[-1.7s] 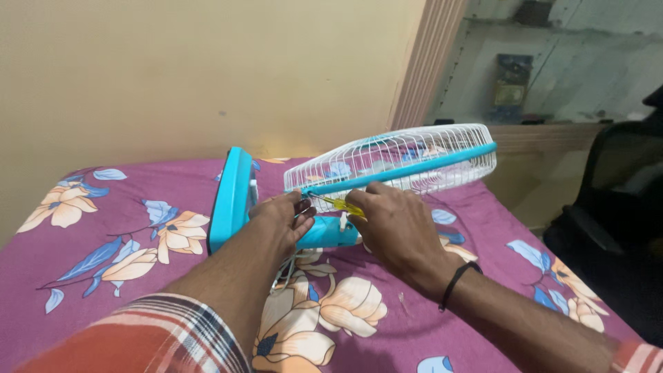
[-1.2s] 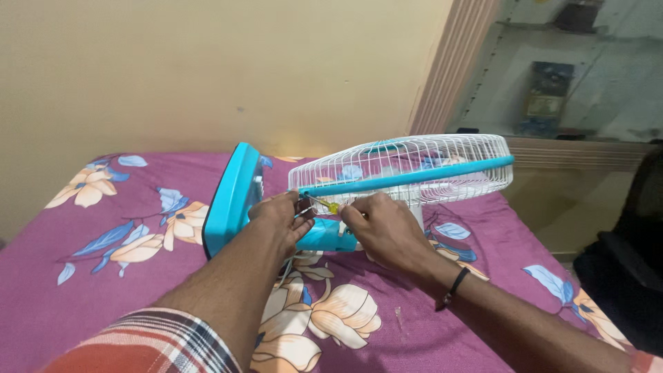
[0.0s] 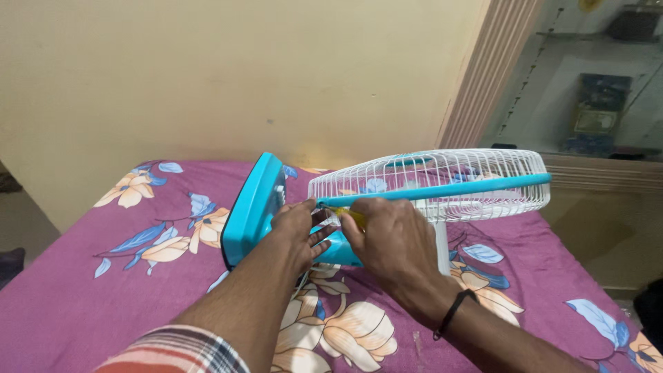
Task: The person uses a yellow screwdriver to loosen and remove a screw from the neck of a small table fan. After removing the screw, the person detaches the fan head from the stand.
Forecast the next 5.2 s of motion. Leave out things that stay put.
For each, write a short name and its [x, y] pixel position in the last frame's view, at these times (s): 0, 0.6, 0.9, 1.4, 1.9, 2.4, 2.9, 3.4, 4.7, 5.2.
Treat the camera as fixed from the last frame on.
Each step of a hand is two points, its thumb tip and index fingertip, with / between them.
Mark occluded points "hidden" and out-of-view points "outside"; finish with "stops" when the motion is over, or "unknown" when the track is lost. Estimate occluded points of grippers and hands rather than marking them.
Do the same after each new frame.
right hand: [345, 218]/[355, 215] [366, 206]/[368, 221] [365, 218]/[359, 240] [366, 220]/[353, 246] [349, 220]/[360, 213] [364, 216]/[368, 226] [364, 216]/[358, 243] [351, 231]/[361, 220] [360, 224]/[357, 213] [366, 217]/[369, 236]

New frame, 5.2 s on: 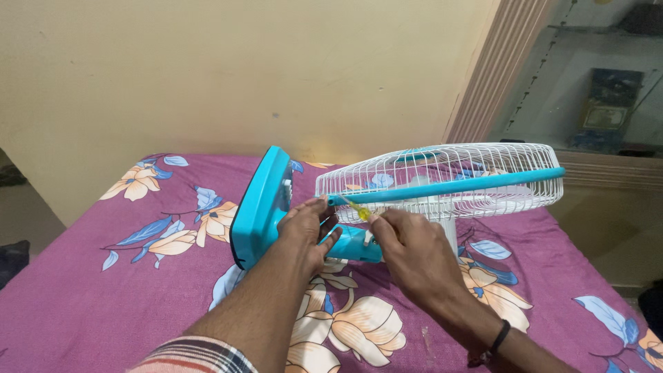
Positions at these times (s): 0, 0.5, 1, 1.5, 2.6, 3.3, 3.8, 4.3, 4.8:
right hand: [374, 214]/[377, 233] [377, 226]/[362, 251] [364, 217]/[376, 223] [375, 218]/[378, 228] [370, 220]/[369, 212] [381, 215]/[367, 241] [362, 210]/[379, 239] [365, 224]/[376, 215] [382, 219]/[367, 244]

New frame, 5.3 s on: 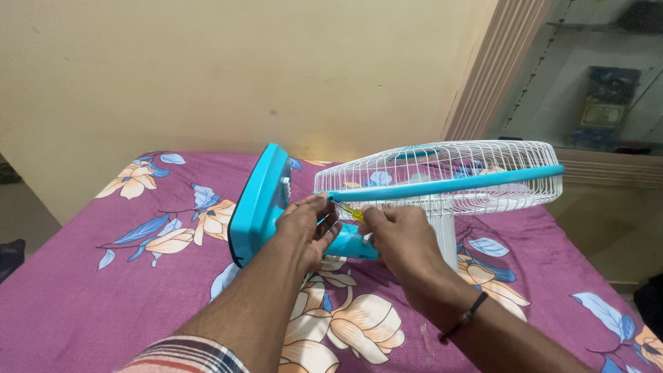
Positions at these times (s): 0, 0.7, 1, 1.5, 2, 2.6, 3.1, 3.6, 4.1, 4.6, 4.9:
right hand: [370, 212]/[364, 236] [373, 210]/[369, 240] [375, 216]/[361, 242] [372, 214]/[365, 239] [368, 213]/[365, 204] [379, 218]/[362, 245] [364, 208]/[369, 234] [360, 225]/[367, 208] [370, 218]/[360, 245] [360, 204]/[373, 231] [360, 215]/[361, 206]

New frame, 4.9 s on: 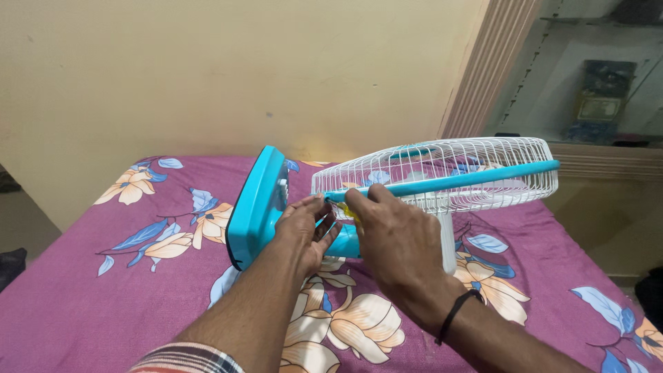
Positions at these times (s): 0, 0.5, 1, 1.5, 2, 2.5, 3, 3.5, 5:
yellow screwdriver: [350, 211] [357, 218] [354, 214] [354, 209] [361, 218] [363, 220] [360, 219] [361, 225] [349, 202]
right hand: [356, 214]/[358, 206] [364, 214]/[370, 241] [365, 209]/[361, 239] [369, 218]/[366, 205] [372, 215]/[367, 241] [378, 214]/[357, 243] [376, 214]/[354, 241] [370, 228]/[376, 235] [376, 212]/[359, 204]

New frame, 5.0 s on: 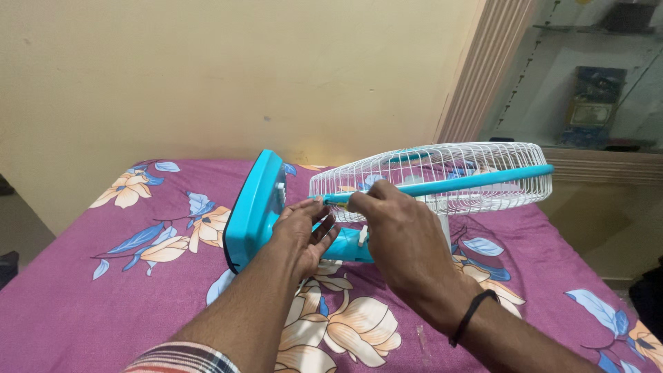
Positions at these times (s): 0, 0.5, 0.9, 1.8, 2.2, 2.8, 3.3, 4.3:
yellow screwdriver: [345, 205] [362, 212] [362, 221] [356, 212] [359, 214] [363, 215] [360, 223] [358, 211]
right hand: [372, 215]/[356, 207] [377, 208]/[364, 223] [383, 219]/[369, 234] [365, 209]/[361, 235] [362, 220]/[341, 210] [374, 214]/[363, 225] [378, 221]/[354, 235] [359, 217]/[361, 207]

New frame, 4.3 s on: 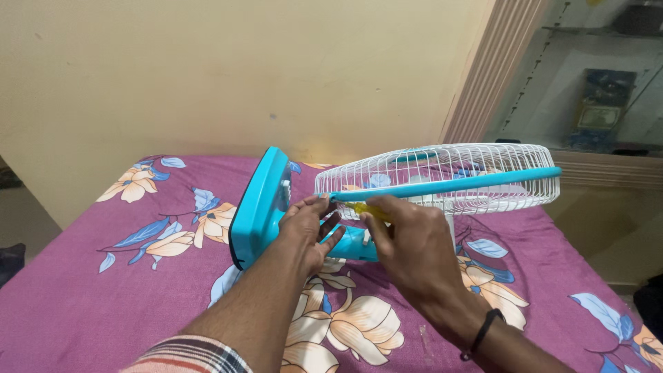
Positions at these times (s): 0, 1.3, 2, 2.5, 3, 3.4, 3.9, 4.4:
yellow screwdriver: [365, 208] [361, 207] [362, 216] [363, 210] [362, 201] [365, 211] [365, 224] [367, 248]
teal fan guard ring: [446, 185] [446, 184] [447, 187] [447, 183] [448, 184] [447, 183] [440, 207] [432, 240]
left hand: [326, 199]/[318, 198] [325, 199]/[318, 198] [327, 199]/[320, 198] [326, 197]/[320, 197] [327, 199]/[320, 198] [327, 197]/[321, 197] [327, 214]/[321, 213] [330, 222]/[321, 219]
right hand: [366, 215]/[368, 205] [369, 207]/[372, 222] [377, 218]/[367, 238] [376, 208]/[366, 232] [380, 210]/[375, 198] [375, 209]/[377, 226] [377, 219]/[371, 243] [376, 255]/[372, 272]

